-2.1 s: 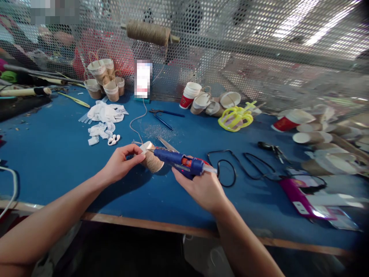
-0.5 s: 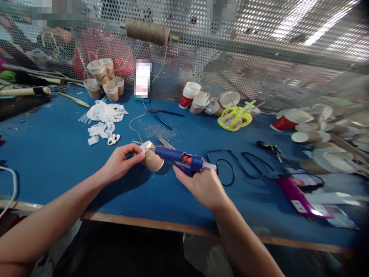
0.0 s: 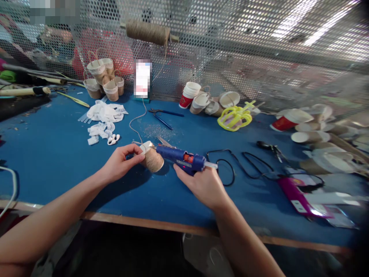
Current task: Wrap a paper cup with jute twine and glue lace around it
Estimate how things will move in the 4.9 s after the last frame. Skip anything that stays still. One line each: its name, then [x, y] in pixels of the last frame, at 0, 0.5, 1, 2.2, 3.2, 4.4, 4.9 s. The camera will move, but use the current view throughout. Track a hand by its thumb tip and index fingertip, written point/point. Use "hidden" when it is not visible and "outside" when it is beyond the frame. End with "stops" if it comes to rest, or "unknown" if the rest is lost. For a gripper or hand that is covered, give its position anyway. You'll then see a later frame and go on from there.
blue hot glue gun: [184, 158] [184, 158] [183, 158] [180, 164] [183, 158] [182, 157] [178, 163]
right hand: [178, 164]/[176, 172] [178, 164]/[175, 170] [176, 164]/[175, 168] [172, 168]/[175, 171] [177, 164]/[178, 171] [176, 163]/[182, 170] [173, 168]/[178, 174]

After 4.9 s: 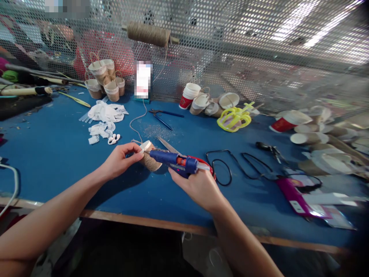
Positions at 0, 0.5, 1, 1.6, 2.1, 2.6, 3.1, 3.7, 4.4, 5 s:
twine-wrapped paper cup: [150, 158] [152, 157] [153, 158] [151, 159] [155, 175] [156, 175] [156, 179] [155, 186] [152, 182] [149, 181]
blue hot glue gun: [178, 162] [182, 156] [185, 146] [192, 137] [192, 142] stops
jute twine strand: [132, 121] [132, 121] [132, 121] [132, 121] [132, 121] [146, 127] stops
left hand: [144, 154]/[141, 158] [143, 154]/[141, 158] [144, 155]/[142, 158] [144, 156]/[141, 160] [148, 166]/[145, 169] [147, 166]/[141, 168] [147, 168]/[142, 171] [141, 172]/[137, 172] [145, 177]/[146, 171] [150, 176]/[146, 176]
right hand: [172, 167]/[178, 173] [175, 162]/[179, 169] [175, 154]/[180, 156] [189, 138]/[190, 136] [143, 151]/[145, 157] [164, 149]/[165, 150] [163, 155]/[165, 157] [162, 159]/[167, 163] [161, 162]/[168, 165] [156, 164]/[162, 166]

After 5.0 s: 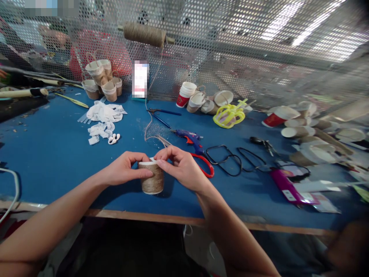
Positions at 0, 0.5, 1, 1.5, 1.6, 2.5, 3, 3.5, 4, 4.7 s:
twine-wrapped paper cup: [152, 178] [154, 175] [154, 174] [152, 162] [152, 162] [152, 153] stops
blue hot glue gun: [191, 138] [191, 138] [191, 138] [189, 137] [189, 136] [183, 148] [179, 153] [176, 155] [175, 156] [181, 151]
jute twine strand: [148, 126] [148, 126] [148, 125] [151, 119] stops
left hand: [153, 173]/[148, 173] [152, 166]/[150, 170] [151, 166]/[147, 171] [147, 160]/[143, 164] [146, 160]/[142, 164] [144, 151]/[140, 154] [144, 150]/[142, 154] [144, 150]/[142, 154] [144, 151]/[142, 155] [142, 152]/[139, 157]
right hand: [158, 161]/[164, 163] [156, 162]/[161, 165] [155, 162]/[157, 161] [190, 137]/[192, 134] [189, 137]/[191, 134] [172, 157]/[176, 161] [171, 159]/[175, 163] [171, 161]/[169, 165] [171, 161]/[168, 165] [174, 160]/[175, 167]

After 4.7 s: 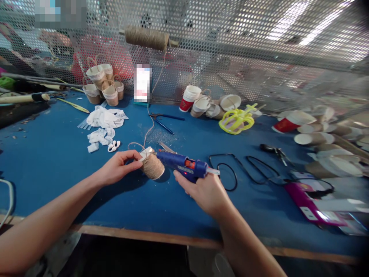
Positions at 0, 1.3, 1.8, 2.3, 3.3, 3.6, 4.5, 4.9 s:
blue hot glue gun: [185, 165] [186, 165] [186, 163] [186, 163] [179, 171] [180, 171] [185, 161] [186, 160]

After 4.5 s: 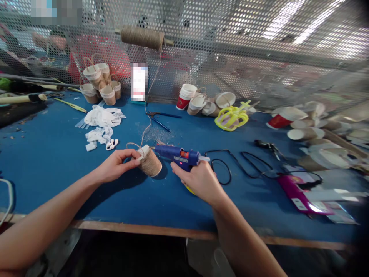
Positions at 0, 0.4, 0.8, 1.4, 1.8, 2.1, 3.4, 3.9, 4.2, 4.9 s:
twine-wrapped paper cup: [150, 162] [150, 161] [150, 162] [150, 161] [149, 163] [149, 165] [153, 182] [153, 191] [151, 192] [145, 189]
blue hot glue gun: [181, 156] [182, 156] [182, 156] [189, 146] [190, 137] [188, 139] [193, 146] stops
left hand: [140, 161]/[140, 165] [141, 160]/[139, 164] [140, 160]/[139, 164] [140, 160]/[139, 164] [140, 160]/[138, 164] [140, 162]/[139, 165] [141, 174]/[137, 178] [139, 179]/[136, 182] [137, 177]/[137, 180] [148, 180]/[143, 179]
right hand: [173, 164]/[180, 171] [172, 164]/[179, 171] [172, 164]/[179, 172] [180, 155]/[183, 157] [188, 140]/[189, 143] [189, 140]/[191, 138] [161, 157]/[164, 159] [160, 163]/[164, 166] [163, 167]/[168, 168] [152, 171]/[157, 171]

